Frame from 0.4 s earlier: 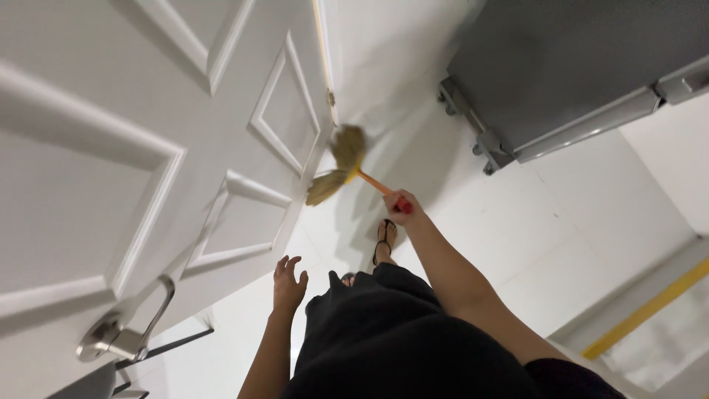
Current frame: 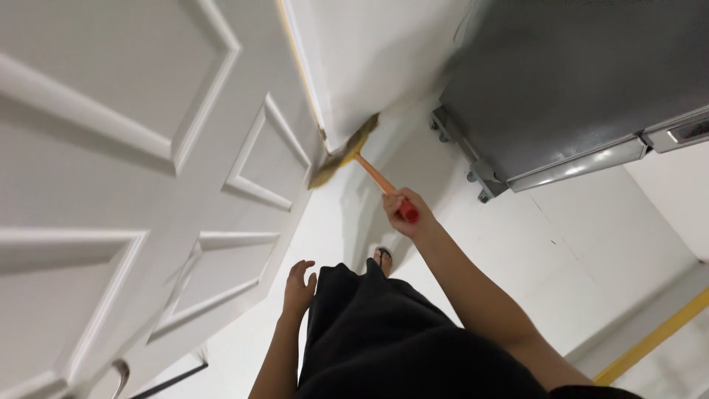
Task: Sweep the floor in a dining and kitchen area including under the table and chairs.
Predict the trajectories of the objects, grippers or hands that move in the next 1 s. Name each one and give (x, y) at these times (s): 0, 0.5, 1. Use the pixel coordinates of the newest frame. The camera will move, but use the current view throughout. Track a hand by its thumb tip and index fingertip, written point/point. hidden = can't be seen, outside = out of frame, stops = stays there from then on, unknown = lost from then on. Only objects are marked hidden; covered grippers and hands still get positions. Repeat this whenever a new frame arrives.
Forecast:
straw broom with orange handle: (359, 158) (377, 128) (435, 189)
left hand: (312, 273)/(311, 261) (310, 193)/(313, 181) (318, 173)/(324, 164)
right hand: (396, 190)/(387, 190) (389, 156)/(386, 158) (455, 229)/(450, 227)

